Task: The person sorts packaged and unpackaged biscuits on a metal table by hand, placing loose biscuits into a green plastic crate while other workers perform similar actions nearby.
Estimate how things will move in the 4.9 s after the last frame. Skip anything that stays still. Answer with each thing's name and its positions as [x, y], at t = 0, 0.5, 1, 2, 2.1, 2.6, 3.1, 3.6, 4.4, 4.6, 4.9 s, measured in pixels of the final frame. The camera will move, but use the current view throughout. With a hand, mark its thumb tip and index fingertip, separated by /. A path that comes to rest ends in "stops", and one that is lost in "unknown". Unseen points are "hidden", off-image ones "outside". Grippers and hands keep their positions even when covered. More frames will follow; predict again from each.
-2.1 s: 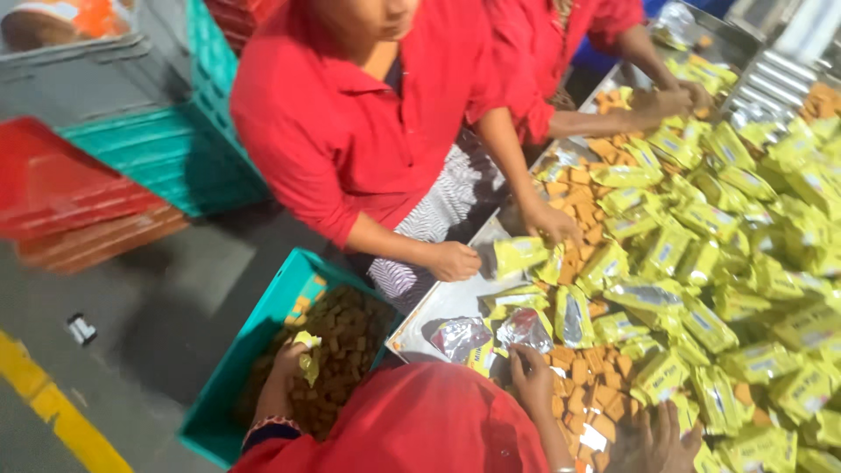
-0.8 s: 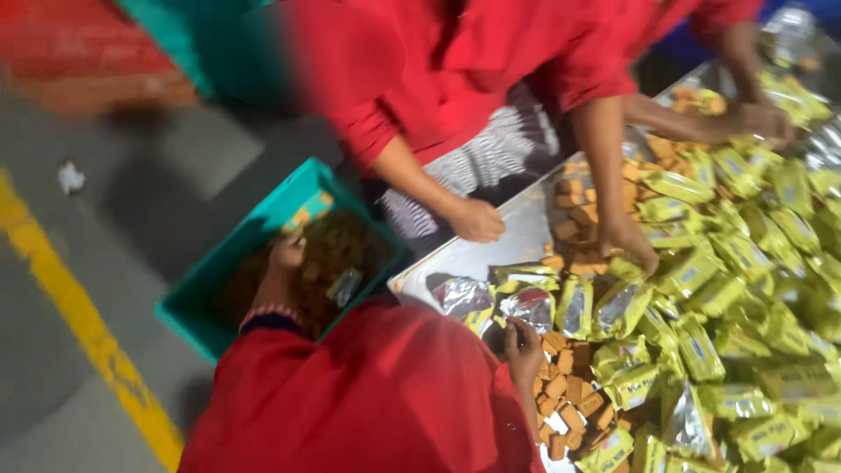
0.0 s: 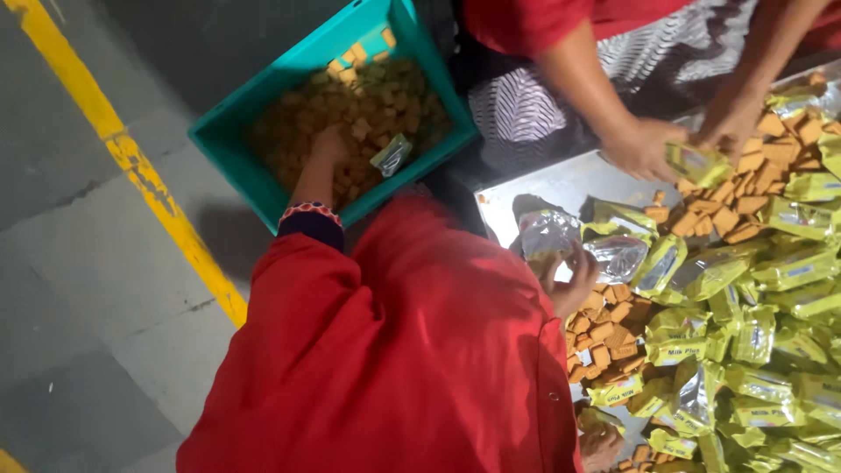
torn yellow wrapper: [390, 155] [390, 155] [402, 143] [417, 151] [441, 159] [525, 205] [539, 223] [555, 216] [627, 305] [665, 378] hidden
empty silver and yellow foil wrapper: [548, 235] [548, 235] [548, 235] [548, 235] [548, 235] [596, 244] [598, 251] [546, 227] [622, 309] [660, 382] hidden
left hand: [358, 143]/[357, 134] [382, 170]/[385, 160] [399, 151]/[390, 142] [420, 148]/[417, 146] [442, 156]/[444, 153] [500, 210]/[503, 202] [520, 222]/[554, 197] [527, 234]/[557, 193] [531, 213]/[560, 171] [532, 214]/[562, 171] [529, 212]/[556, 170]
right hand: [561, 250]/[578, 239] [498, 256]/[523, 231] [515, 272]/[541, 248] [550, 234]/[576, 212] [558, 238]/[585, 217] [564, 257]/[589, 237] [586, 254]/[609, 247] [532, 237]/[548, 237] [621, 318]/[623, 319] [678, 386]/[682, 389] [659, 355]/[730, 419]

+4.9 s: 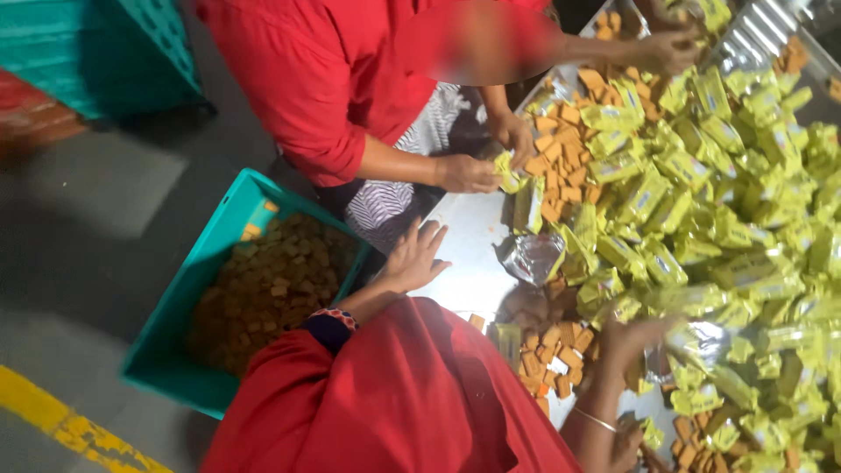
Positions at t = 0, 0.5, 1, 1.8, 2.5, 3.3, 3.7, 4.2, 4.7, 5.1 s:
yellow Milk Plus biscuit packet: [505, 344] hidden hidden hidden [502, 278] [487, 276] [489, 284] [496, 296] [494, 296] [488, 284]
left hand: [449, 265]/[443, 226] [442, 262]/[439, 230] [442, 258]/[440, 226] [440, 257]/[439, 229] [464, 272]/[467, 245] [484, 301]/[499, 248] [488, 303]/[501, 273] [478, 304]/[498, 286] [493, 308]/[494, 296] [483, 291]/[496, 273]
right hand: [614, 294]/[685, 302] [502, 299]/[516, 285] [487, 320]/[495, 310] [490, 309]/[501, 295] [493, 292]/[508, 260] [487, 298]/[497, 275] [489, 296]/[496, 301] [494, 304]/[497, 308] stops

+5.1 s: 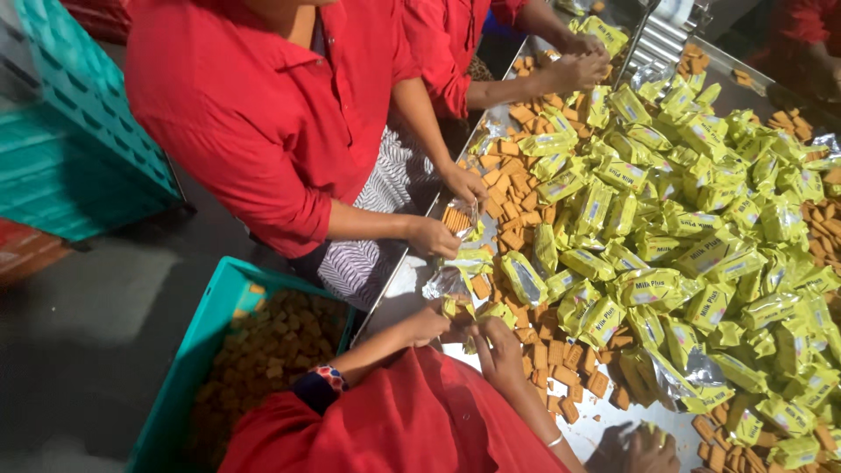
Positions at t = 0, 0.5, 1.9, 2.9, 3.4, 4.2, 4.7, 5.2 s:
stack of orange biscuits: hidden hidden [454, 305] [433, 311] [439, 311] [431, 311] [435, 316] [438, 310]
left hand: [467, 324]/[475, 304] [463, 314]/[470, 305] [447, 320]/[454, 301] [447, 295]/[439, 271] [441, 285]/[439, 284] [436, 285]/[442, 289] [434, 281]/[448, 286] [436, 281]/[449, 292]
right hand: [476, 331]/[474, 329] [477, 321]/[477, 319] [479, 325]/[485, 332] [447, 333]/[455, 338] [465, 321]/[469, 325] [479, 319]/[484, 329] [476, 321]/[479, 324] [492, 314]/[492, 318]

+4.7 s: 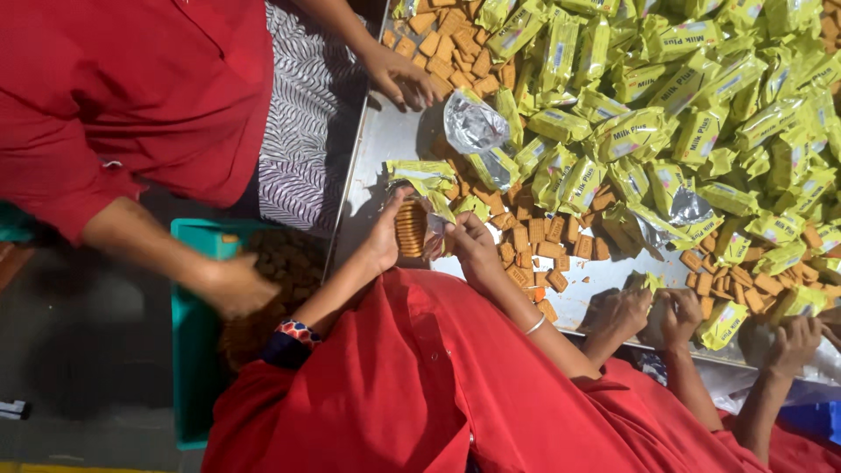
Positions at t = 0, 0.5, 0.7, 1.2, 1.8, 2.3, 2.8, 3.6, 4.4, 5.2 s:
yellow Milk Plus biscuit packet: [431, 223] [440, 217] [446, 216] [461, 211] [516, 196] stops
yellow Milk Plus biscuit packet: hidden hidden hidden hidden [443, 202] [443, 202] [451, 200] [449, 200] [425, 216] [439, 222]
left hand: [397, 193]/[417, 191] [399, 191]/[419, 197] [395, 194]/[418, 203] [388, 202]/[406, 207] [405, 206]/[414, 194] [401, 208]/[409, 203] [242, 288]/[252, 281] [287, 263]/[289, 264] [429, 225]/[421, 182] [429, 242]/[428, 194]
right hand: [451, 226]/[456, 227] [466, 215]/[468, 218] [477, 210]/[479, 214] [496, 212]/[500, 213] [447, 242]/[443, 212] [441, 236]/[447, 193] [451, 235]/[451, 202] [452, 232]/[450, 199] [422, 248]/[441, 184] [434, 253]/[432, 211]

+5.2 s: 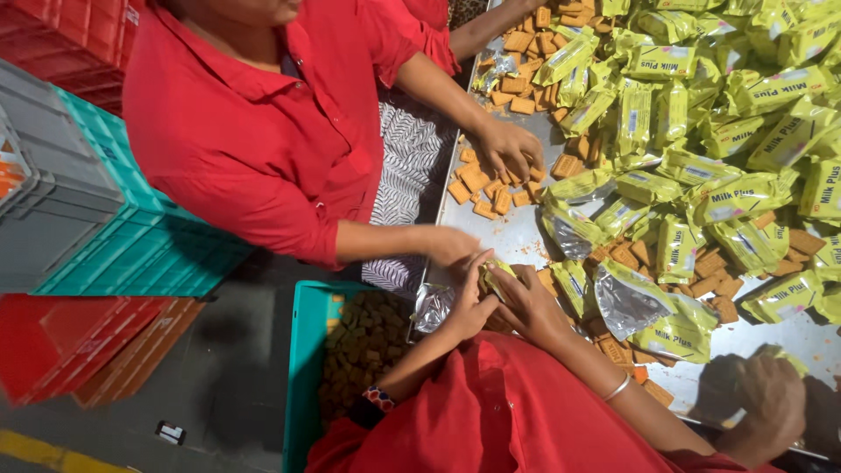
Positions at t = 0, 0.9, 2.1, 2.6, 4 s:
yellow Milk Plus biscuit packet: [495, 277] [516, 285] [518, 279] [523, 287] [515, 265]
stack of orange biscuits: hidden [510, 287] [511, 282] [527, 289] [504, 281]
left hand: [493, 297]/[490, 251] [500, 299]/[498, 253] [510, 311]/[509, 322] [512, 313]/[511, 328] [511, 300]/[511, 249]
right hand: [497, 307]/[493, 266] [518, 284]/[518, 259] [513, 284]/[527, 252] [531, 260]/[513, 255] [522, 269]/[529, 242]

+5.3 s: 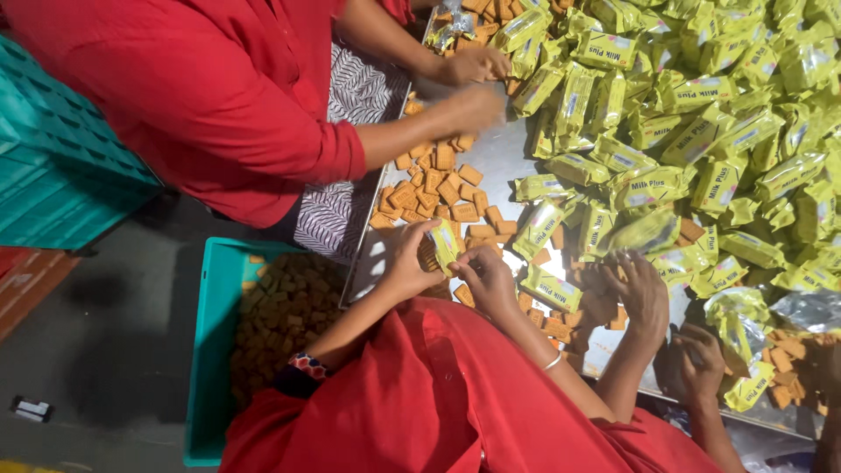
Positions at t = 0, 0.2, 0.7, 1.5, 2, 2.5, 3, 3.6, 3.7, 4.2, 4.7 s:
yellow Milk Plus biscuit packet: [444, 246] [443, 247] [441, 250] [459, 265] [460, 265] [448, 254] [451, 247] [443, 240] [444, 239] [447, 237] [562, 215]
stack of orange biscuits: [428, 254] [427, 253] [426, 255] [442, 263] [423, 263] [394, 267] [284, 308] hidden hidden hidden hidden
left hand: [444, 273]/[439, 223] [443, 274]/[438, 225] [442, 275]/[439, 230] [444, 278]/[448, 236] [413, 270]/[430, 233] [377, 279]/[391, 242] [288, 315]/[276, 285] [299, 308]/[285, 291] [301, 308]/[289, 290] [315, 288]/[309, 270] [327, 276]/[325, 259]
right hand: [455, 264]/[462, 262] [457, 265]/[464, 264] [454, 268]/[460, 264] [475, 259]/[476, 258] [484, 256]/[484, 253] [471, 252]/[475, 249] [476, 243]/[479, 243] [471, 239]/[472, 238] [472, 238]/[473, 238] [473, 248]/[476, 246] [579, 232]/[584, 232]

